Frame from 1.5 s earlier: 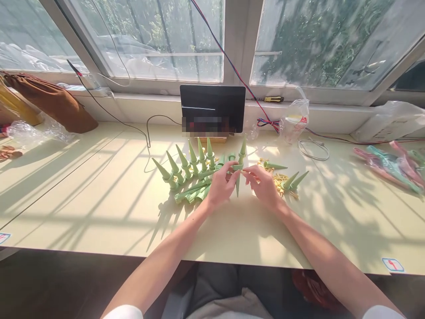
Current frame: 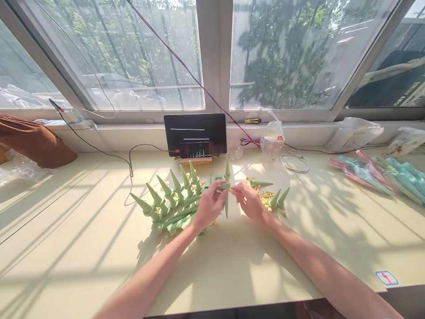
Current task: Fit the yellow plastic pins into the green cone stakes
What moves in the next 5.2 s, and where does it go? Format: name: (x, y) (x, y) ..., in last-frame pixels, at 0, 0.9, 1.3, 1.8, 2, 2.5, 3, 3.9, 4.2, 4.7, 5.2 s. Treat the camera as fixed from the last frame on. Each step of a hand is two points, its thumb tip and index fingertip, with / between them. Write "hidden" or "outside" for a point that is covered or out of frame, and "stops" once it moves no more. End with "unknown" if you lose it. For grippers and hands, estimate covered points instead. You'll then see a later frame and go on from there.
green cone stake: (226, 199) (226, 206) (226, 207) (225, 207) (225, 206) (225, 206) stops
yellow plastic pin: (230, 190) (230, 197) (230, 200) (232, 201) (231, 200) stops
left hand: (228, 192)/(228, 186) (228, 198)/(227, 196) stops
right hand: (235, 193)/(231, 194) (233, 198)/(232, 202) (232, 199)/(232, 206) (231, 197)/(240, 207) (231, 195)/(238, 205) (231, 196)/(236, 205) (230, 199)/(235, 208) (230, 201)/(235, 210) (229, 201)/(235, 210) (229, 199)/(233, 210) (228, 198)/(235, 208)

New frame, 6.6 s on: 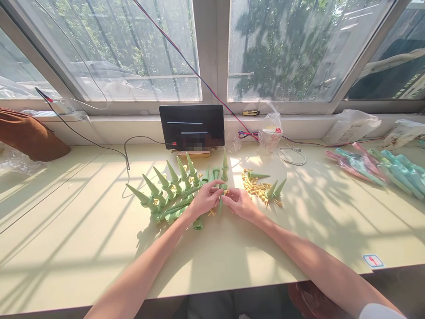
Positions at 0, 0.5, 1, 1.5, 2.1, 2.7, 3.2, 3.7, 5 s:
yellow plastic pin: (225, 191) (224, 192) (225, 192) (224, 191) (228, 200) stops
left hand: (227, 189)/(226, 187) (224, 189)/(225, 188) (223, 190)/(225, 188) (222, 189)/(224, 186) (226, 196)/(226, 195) (220, 187)/(222, 191) (221, 187)/(222, 192) (220, 188)/(222, 192) (223, 189)/(221, 199)
right hand: (222, 196)/(229, 203) (222, 198)/(229, 203) (222, 198)/(228, 203) (224, 195)/(229, 201) (244, 177)/(245, 185) (247, 178)/(243, 177) (245, 184)/(245, 187) (244, 183)/(244, 188) (227, 193)/(223, 191)

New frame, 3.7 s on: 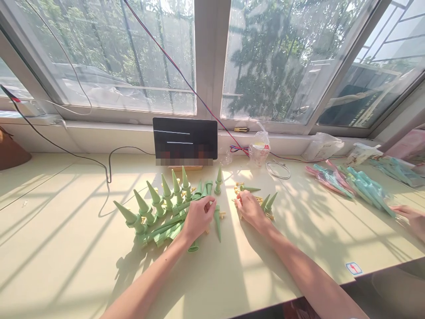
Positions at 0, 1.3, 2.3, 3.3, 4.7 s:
green cone stake: (218, 223) (218, 223) (217, 224) (215, 215) (214, 213)
yellow plastic pin: (222, 215) (222, 215) (223, 216) (220, 207) (218, 206)
right hand: (238, 198)/(238, 202) (223, 208)/(219, 206) (230, 203)/(226, 204) (229, 202)/(227, 206) (227, 206)/(223, 207)

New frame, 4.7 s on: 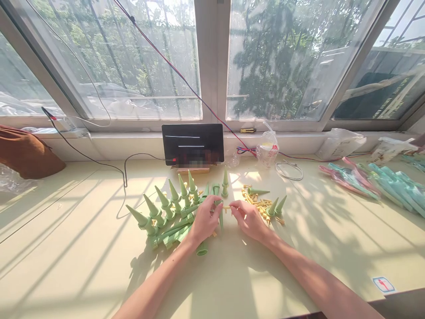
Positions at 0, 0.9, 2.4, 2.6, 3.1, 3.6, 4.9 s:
left hand: (222, 204)/(223, 203) (225, 206)/(223, 205) (226, 206)/(225, 208) (228, 208)/(225, 208) (229, 211)/(227, 208) stops
right hand: (233, 209)/(229, 209) (232, 210)/(228, 208) (232, 208)/(231, 209) (233, 208)/(230, 209) (233, 207)/(231, 211) (233, 207)/(236, 219) (232, 208)/(234, 216)

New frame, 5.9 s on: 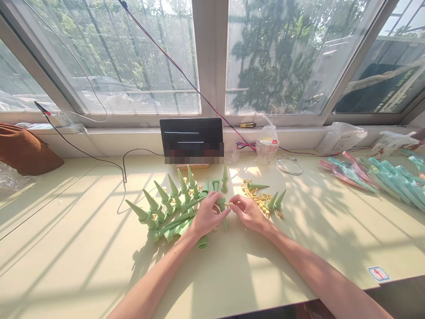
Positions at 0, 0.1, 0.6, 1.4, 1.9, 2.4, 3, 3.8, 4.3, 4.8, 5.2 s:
right hand: (230, 205)/(230, 207) (230, 205)/(230, 208) (233, 202)/(235, 213) (231, 204)/(232, 208) (233, 202)/(236, 214) (231, 204)/(233, 209) (233, 205)/(234, 210) (233, 201)/(239, 214) (231, 206)/(231, 209) (231, 206)/(233, 211) (233, 204)/(238, 214)

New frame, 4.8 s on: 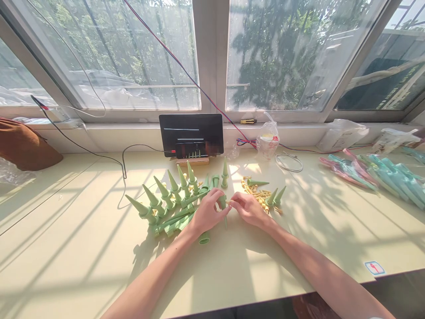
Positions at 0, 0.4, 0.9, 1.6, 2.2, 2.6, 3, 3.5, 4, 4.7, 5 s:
right hand: (231, 202)/(233, 207) (232, 200)/(237, 210) (232, 199)/(239, 210) (231, 202)/(233, 206) (232, 203)/(235, 207) (232, 203)/(235, 208) (231, 202)/(235, 208) (236, 193)/(235, 205) (232, 199)/(231, 206) stops

